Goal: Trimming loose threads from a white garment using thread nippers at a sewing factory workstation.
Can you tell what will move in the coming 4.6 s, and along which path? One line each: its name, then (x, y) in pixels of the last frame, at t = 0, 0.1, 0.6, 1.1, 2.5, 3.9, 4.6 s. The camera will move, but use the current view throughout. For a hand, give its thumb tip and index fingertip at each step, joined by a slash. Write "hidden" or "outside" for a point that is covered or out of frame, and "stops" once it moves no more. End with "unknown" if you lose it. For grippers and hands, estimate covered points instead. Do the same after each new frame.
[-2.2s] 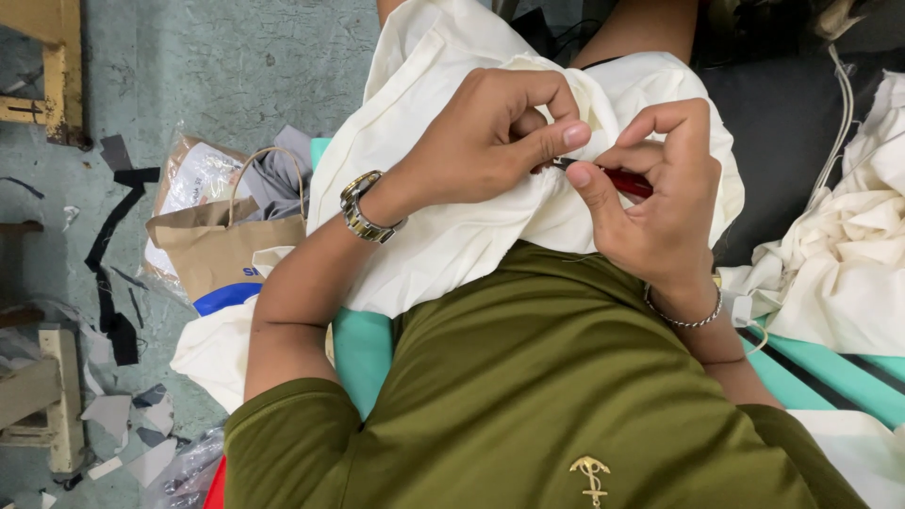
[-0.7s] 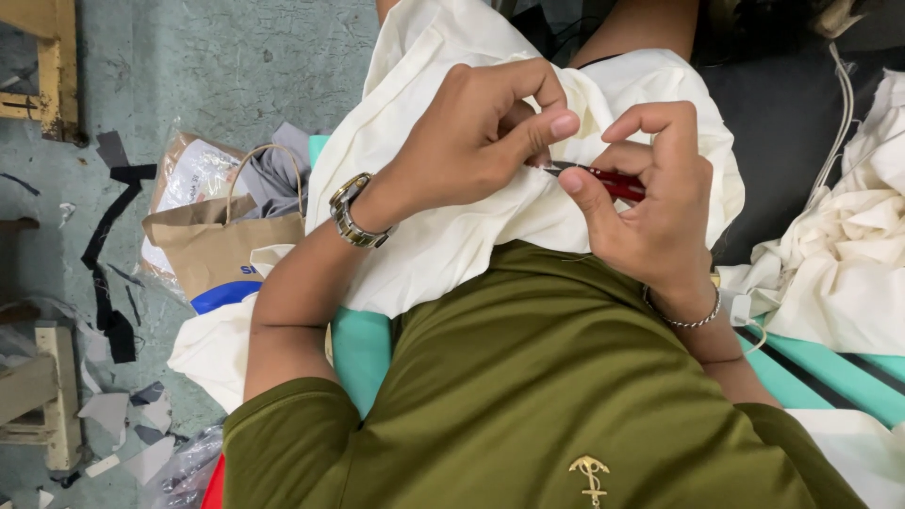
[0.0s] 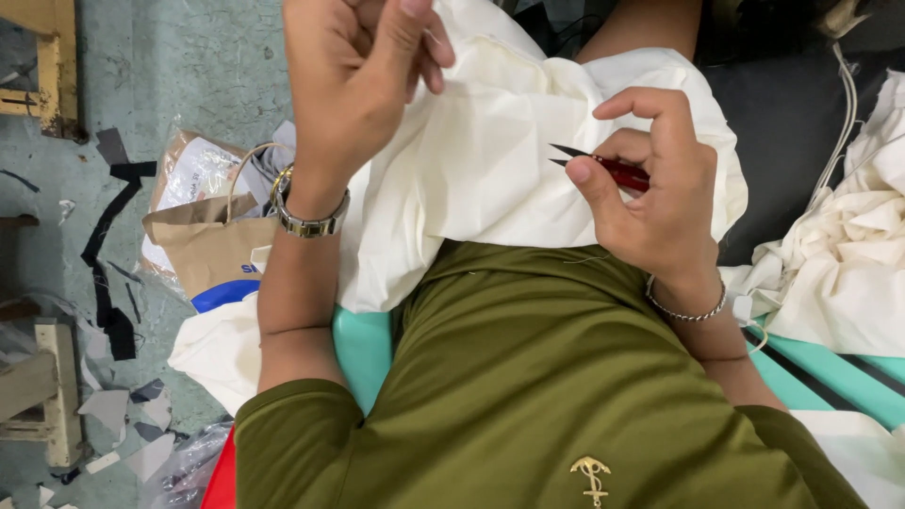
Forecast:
white garment: (520, 163) (520, 163) (520, 163) (520, 143) (540, 140) (562, 88) (550, 101)
red thread nippers: (605, 167) (601, 151) (549, 129) (526, 215) (539, 257) (539, 135) (512, 166)
left hand: outside/(435, 48) outside/(455, 65) (468, 44)/(469, 76) outside unknown
right hand: (571, 159)/(612, 117) (562, 143)/(614, 109) (501, 117)/(553, 97) (519, 210)/(518, 194) (555, 248)/(532, 235) (522, 134)/(514, 139) (476, 172)/(522, 186)

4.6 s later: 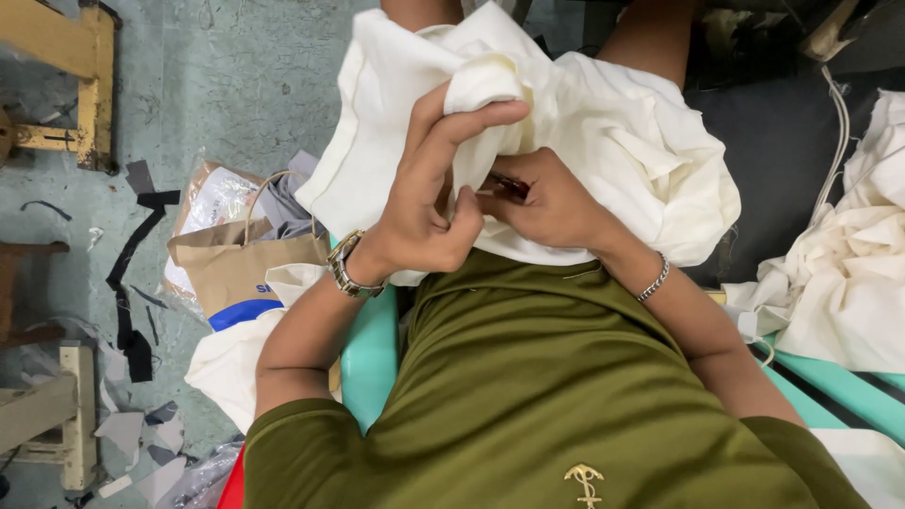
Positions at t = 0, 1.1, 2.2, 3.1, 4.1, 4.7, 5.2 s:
white garment: (534, 127) (525, 145) (521, 127) (522, 142) (520, 145) stops
red thread nippers: (506, 187) (597, 187) (545, 192) (582, 168) (578, 184) (569, 188) (609, 164)
left hand: (462, 187)/(508, 108) (443, 134)/(435, 57) (474, 161)/(484, 184) (481, 205)/(520, 158) (508, 186)/(518, 176) (509, 190)/(507, 194) (502, 185)/(518, 182)
right hand: (473, 192)/(516, 205) (547, 153)/(558, 151) (504, 187)/(520, 155) (552, 155)/(556, 154) (521, 165)/(528, 164) (518, 171)/(520, 170) (579, 154)/(568, 168)

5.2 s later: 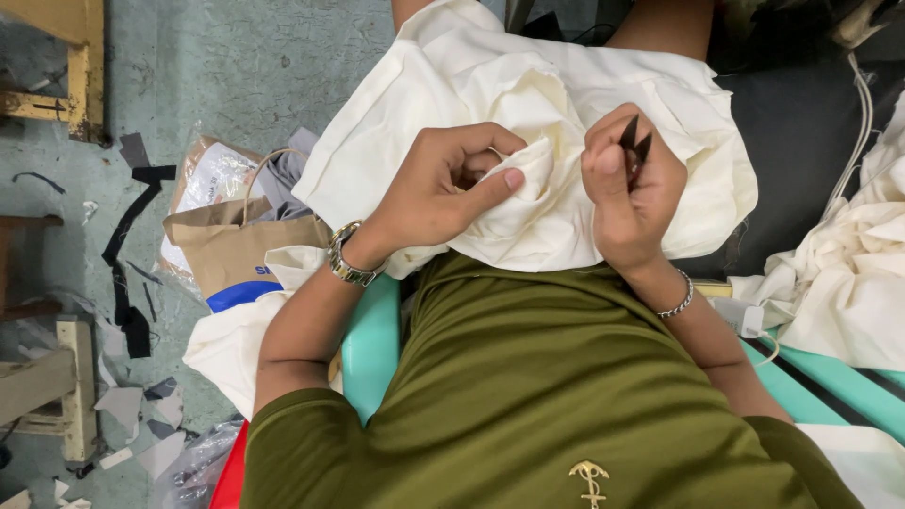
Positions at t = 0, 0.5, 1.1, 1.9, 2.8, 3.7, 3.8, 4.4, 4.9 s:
red thread nippers: (632, 156) (568, 170) (567, 168) (566, 165) (567, 169) (572, 170) (575, 172) (595, 170) (598, 172)
left hand: (516, 174)/(532, 171) (522, 182)/(515, 190) (511, 161)/(523, 158) (515, 169)/(525, 162) (514, 167)/(525, 160) (517, 172)/(525, 168) (517, 172)/(522, 172) (520, 184)/(524, 189) (516, 177)/(526, 177)
right hand: (601, 144)/(587, 158) (528, 157)/(530, 162) (613, 150)/(577, 136) (548, 160)/(547, 165) (547, 161)/(547, 171) (547, 164)/(546, 166) (539, 172)/(550, 158) (568, 168)/(564, 170) (581, 183)/(559, 165)

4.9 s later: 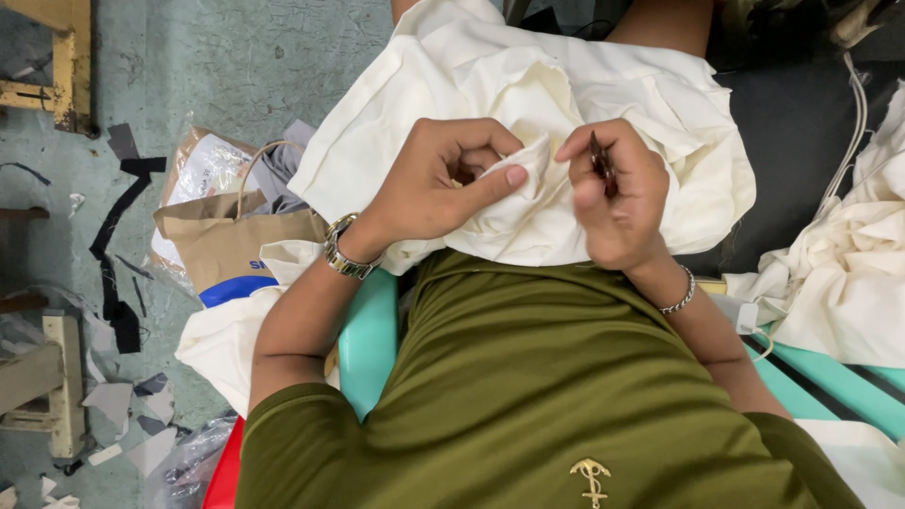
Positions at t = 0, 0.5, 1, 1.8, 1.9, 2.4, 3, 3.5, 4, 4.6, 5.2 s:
white garment: (537, 133) (536, 133) (535, 134) (536, 136) (536, 136) (538, 129) (528, 140) (523, 142) (520, 141) (532, 141) (529, 141)
red thread nippers: (602, 167) (567, 169) (574, 169) (596, 175) (595, 177) (611, 145) (575, 172) (571, 172) (573, 166) (592, 186) (607, 200)
left hand: (520, 171)/(529, 172) (518, 164)/(527, 161) (519, 171)/(528, 163) (524, 179)/(537, 167) (533, 185)/(538, 168) (531, 170)/(552, 164) (519, 162)/(542, 119) (521, 166)/(546, 118) (519, 178)/(551, 110) (532, 179)/(536, 103) (528, 197)/(525, 192)
right hand: (586, 178)/(563, 160) (540, 172)/(546, 164) (548, 163)/(544, 169) (536, 168)/(548, 152) (537, 165)/(547, 157) (577, 134)/(565, 145) (572, 173)/(569, 160) (553, 170)/(562, 162) (553, 167)/(566, 161) (533, 170)/(559, 167) (548, 188)/(566, 173)

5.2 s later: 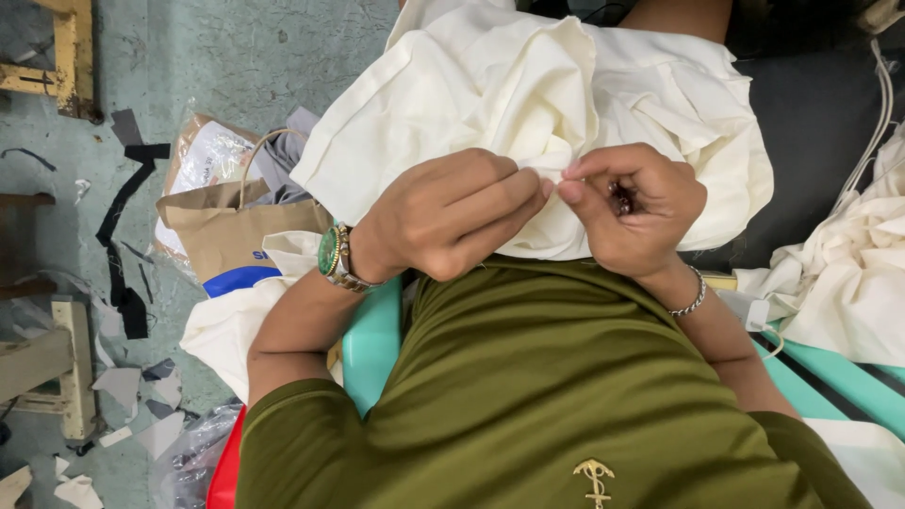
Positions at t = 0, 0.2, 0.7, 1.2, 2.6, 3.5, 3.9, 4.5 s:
white garment: (540, 133) (538, 134) (538, 117) (535, 144) (534, 99) (548, 121) stops
red thread nippers: (621, 195) (633, 170) (626, 149) (581, 180) (634, 169) (688, 173) (658, 160) (646, 199)
left hand: (539, 192)/(536, 187) (543, 191)/(546, 184) (530, 177)/(576, 171) (525, 166)/(558, 130) (502, 193)/(587, 136) (550, 177)/(561, 160) (545, 168)/(546, 162) (573, 167)/(562, 155)
right hand: (559, 182)/(578, 166) (598, 168)/(598, 170) (600, 147)/(597, 150) (574, 176)/(573, 171) (565, 179)/(609, 185) (600, 168)/(649, 182) (611, 129)/(643, 162) (594, 166)/(630, 192)

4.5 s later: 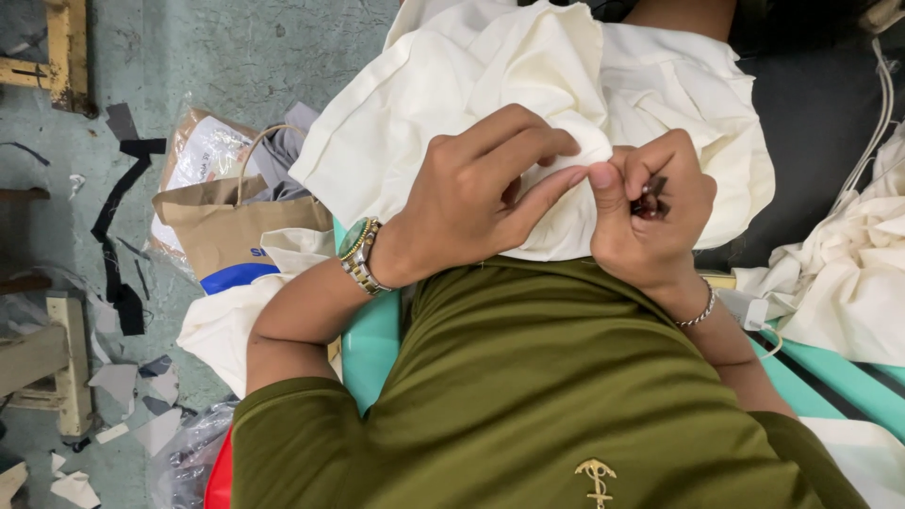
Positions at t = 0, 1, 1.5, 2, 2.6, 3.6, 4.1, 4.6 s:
white garment: (549, 113) (563, 120) (575, 117) (573, 111) (570, 110) (542, 147) (540, 153) (533, 156)
red thread nippers: (651, 198) (624, 204) (589, 200) (583, 159) (578, 147) (583, 154) (580, 160) (575, 167)
left hand: (578, 165)/(566, 153) (527, 152)/(533, 171) (560, 131)/(561, 150) (542, 104)/(545, 127) (529, 107)/(541, 128) (541, 122)/(549, 122) (543, 123)/(568, 115) (545, 116)/(553, 111)
right hand: (598, 165)/(634, 191) (570, 169)/(614, 199) (626, 185)/(565, 210) (603, 153)/(551, 162) (591, 145)/(557, 162) (599, 142)/(566, 173) (596, 146)/(563, 177) (590, 154)/(558, 187)

